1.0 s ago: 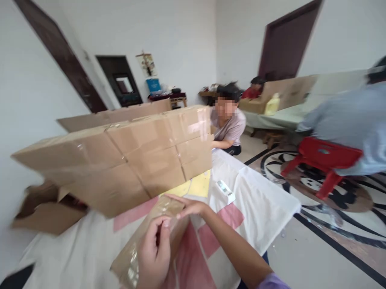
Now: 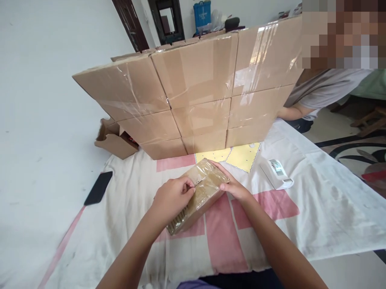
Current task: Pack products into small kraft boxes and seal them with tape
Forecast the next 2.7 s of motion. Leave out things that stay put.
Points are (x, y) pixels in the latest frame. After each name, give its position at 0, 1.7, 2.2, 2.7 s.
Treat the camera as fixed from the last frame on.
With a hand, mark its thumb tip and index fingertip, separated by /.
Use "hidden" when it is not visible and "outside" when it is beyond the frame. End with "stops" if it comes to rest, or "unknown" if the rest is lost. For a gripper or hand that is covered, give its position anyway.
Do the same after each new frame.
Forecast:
small taped kraft box: (196, 195) outside (337, 196) (255, 134)
right hand: (220, 186)/(209, 161) outside unknown

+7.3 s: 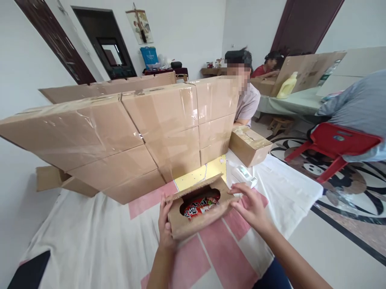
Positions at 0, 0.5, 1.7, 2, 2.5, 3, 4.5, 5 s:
left hand: (168, 224)/(169, 201) (190, 222)/(190, 202) (254, 185)/(240, 164) (254, 184)/(241, 164) (253, 185)/(240, 165) (259, 203)/(263, 193) (201, 198)/(203, 188) (197, 201)/(198, 196)
right hand: (230, 200)/(230, 185) (229, 195)/(227, 182) (249, 177)/(253, 181) (254, 179)/(256, 181) (261, 195)/(263, 199) (279, 194)/(278, 201) (208, 196)/(215, 191) unknown

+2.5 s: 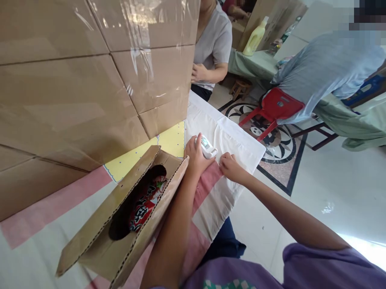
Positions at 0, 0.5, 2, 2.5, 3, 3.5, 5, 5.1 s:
small kraft box with notched flaps: (128, 215) (128, 215) (145, 207) (153, 196) (154, 194) (156, 190) (237, 200) (267, 168)
left hand: (213, 156)/(201, 134) (219, 184)/(224, 172) (132, 200)/(141, 179) (133, 199)/(139, 187) (133, 199)/(142, 183) (147, 201)/(152, 181) unknown
right hand: (220, 165)/(222, 168) (243, 173)/(239, 179) (149, 191)/(157, 187) unknown

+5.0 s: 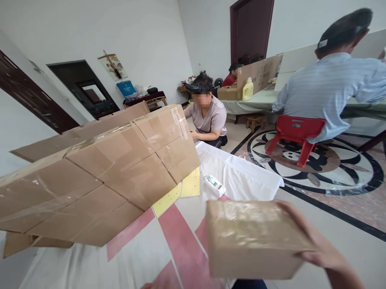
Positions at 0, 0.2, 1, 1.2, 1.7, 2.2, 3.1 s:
small kraft box with notched flaps: (256, 238) (284, 199) (206, 151) stops
long kraft box: (27, 243) (27, 243) (27, 243) (27, 243) (27, 243) (10, 252) (25, 241)
right hand: (294, 250)/(275, 204) (308, 213)/(316, 186) (170, 187)/(171, 178) (117, 231)/(111, 229) (65, 225)/(80, 212) (71, 223)/(85, 210) (82, 213)/(83, 209)

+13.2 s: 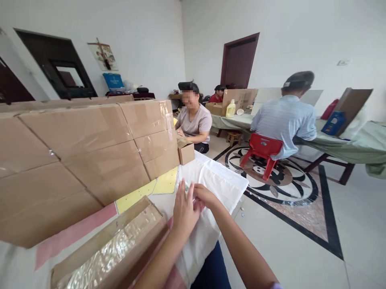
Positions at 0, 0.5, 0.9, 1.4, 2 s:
left hand: (195, 202)/(194, 184) (193, 193)/(183, 178) (193, 192)/(184, 179) stops

